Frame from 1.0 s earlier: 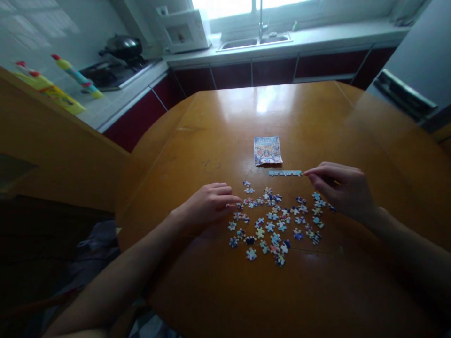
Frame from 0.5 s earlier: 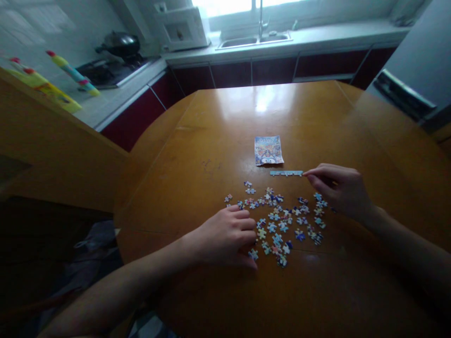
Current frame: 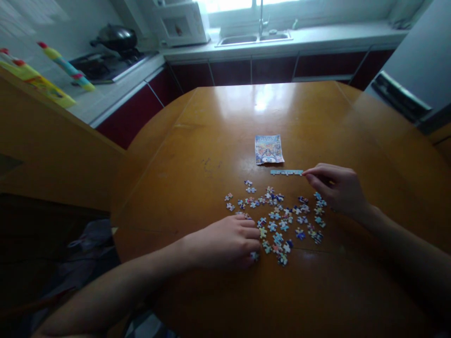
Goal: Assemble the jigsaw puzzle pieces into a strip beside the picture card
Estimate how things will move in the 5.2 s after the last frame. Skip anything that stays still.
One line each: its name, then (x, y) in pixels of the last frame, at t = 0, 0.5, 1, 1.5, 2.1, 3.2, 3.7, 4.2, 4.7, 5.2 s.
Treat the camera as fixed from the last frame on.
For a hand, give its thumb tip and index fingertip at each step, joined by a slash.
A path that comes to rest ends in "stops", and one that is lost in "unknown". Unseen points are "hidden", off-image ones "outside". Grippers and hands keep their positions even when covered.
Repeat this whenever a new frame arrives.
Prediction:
left hand: (253, 261)/(256, 257) (257, 264)/(250, 246) (254, 251)/(248, 250) (251, 246)/(249, 246) (253, 214)/(251, 211) (268, 179)/(264, 180) (262, 183)/(265, 187) (264, 196)/(267, 200) (264, 186)/(262, 190) (263, 186)/(268, 188)
right hand: (307, 177)/(305, 181) (309, 177)/(306, 181) (308, 177)/(305, 181) (308, 176)/(305, 181) (275, 219)/(273, 215) (281, 185)/(280, 184) (283, 185)/(282, 184) (282, 183)/(283, 184) (278, 186)/(279, 187) (279, 187)/(282, 189)

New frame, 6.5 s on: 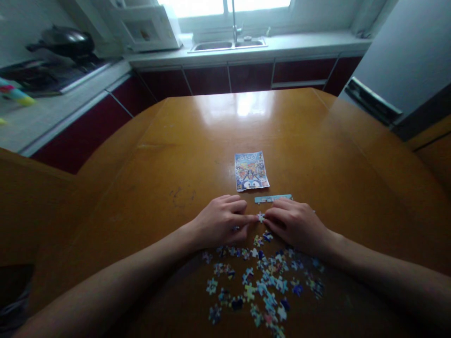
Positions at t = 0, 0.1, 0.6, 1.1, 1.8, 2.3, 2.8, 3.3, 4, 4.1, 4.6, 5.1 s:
left hand: (248, 225)/(257, 223) (248, 223)/(259, 220) (229, 210)/(241, 209) (210, 208)/(218, 205) (211, 206)/(218, 203) (213, 205)/(218, 203) (213, 205)/(218, 203) (212, 205)/(218, 204) (212, 206)/(219, 206) stops
right hand: (266, 219)/(268, 223) (267, 219)/(269, 223) (298, 206)/(288, 208) (325, 203)/(317, 203) (326, 189)/(317, 190) (326, 208)/(316, 212) (324, 211)/(314, 214) (322, 211)/(313, 216) (326, 197)/(318, 199) (325, 199)/(317, 201) stops

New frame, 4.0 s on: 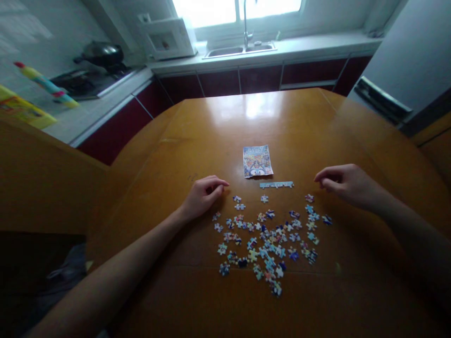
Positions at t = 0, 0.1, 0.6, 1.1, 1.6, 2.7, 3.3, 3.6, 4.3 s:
left hand: (223, 187)/(228, 188) (223, 188)/(228, 188) (224, 188)/(229, 189) (223, 188)/(228, 189) (226, 215)/(227, 213) (232, 243)/(236, 246) (251, 261)/(261, 258) (248, 254)/(256, 254) (245, 233)/(250, 228)
right hand: (322, 182)/(316, 185) (321, 183)/(315, 186) (320, 184)/(315, 187) (320, 185)/(315, 187) (317, 192)/(313, 195) (317, 186)/(311, 189) (313, 186)/(307, 190) stops

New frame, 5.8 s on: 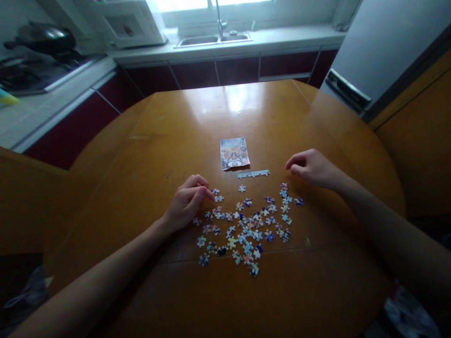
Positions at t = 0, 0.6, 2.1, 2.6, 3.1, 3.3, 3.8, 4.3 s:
right hand: (293, 169)/(286, 171) (295, 169)/(288, 172) (293, 203)/(288, 207) (291, 206)/(287, 209) (292, 208)/(294, 208) (288, 211)/(290, 211) (295, 195)/(293, 201) (301, 179)/(296, 181)

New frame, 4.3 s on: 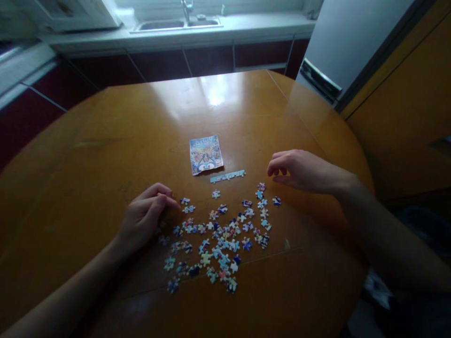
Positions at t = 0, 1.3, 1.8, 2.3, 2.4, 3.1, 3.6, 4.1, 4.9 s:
pink and purple jigsaw piece: (261, 186) (263, 188) (263, 189) (262, 186) (262, 185) (267, 184) (269, 182) (272, 185) hidden
right hand: (278, 179)/(272, 181) (269, 189)/(266, 189) (270, 188)/(270, 191) (268, 185)/(263, 187) (267, 184)/(263, 187) (273, 183)/(269, 186) (273, 181)/(269, 184) (275, 185)/(277, 187) (271, 214)/(268, 220)

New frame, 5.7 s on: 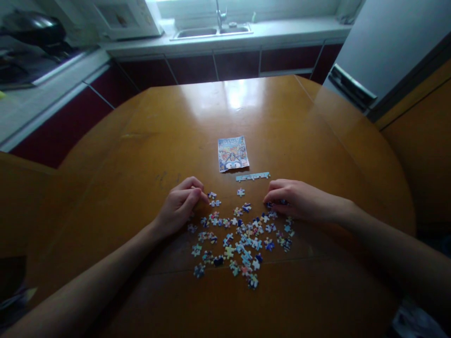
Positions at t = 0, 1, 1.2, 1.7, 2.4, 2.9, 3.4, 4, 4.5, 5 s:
dark blue jigsaw piece: (268, 206) (277, 201) stops
pastel patterned jigsaw piece: hidden hidden hidden (191, 218) (191, 218) (191, 218) (191, 218) (193, 209) stops
left hand: (200, 190)/(208, 204) (198, 185)/(207, 189) (204, 191)/(208, 186) (211, 200)/(208, 198) (208, 197)/(210, 194) (208, 200)/(208, 194) (186, 192)/(187, 190) (194, 212)/(194, 207) (188, 232)/(192, 233) (191, 227)/(193, 225)
right hand: (274, 208)/(267, 210) (279, 197)/(277, 200) (282, 180)/(283, 182) (284, 171)/(286, 174) (286, 170)/(287, 173) (289, 163)/(290, 166) (293, 156)/(292, 157) stops

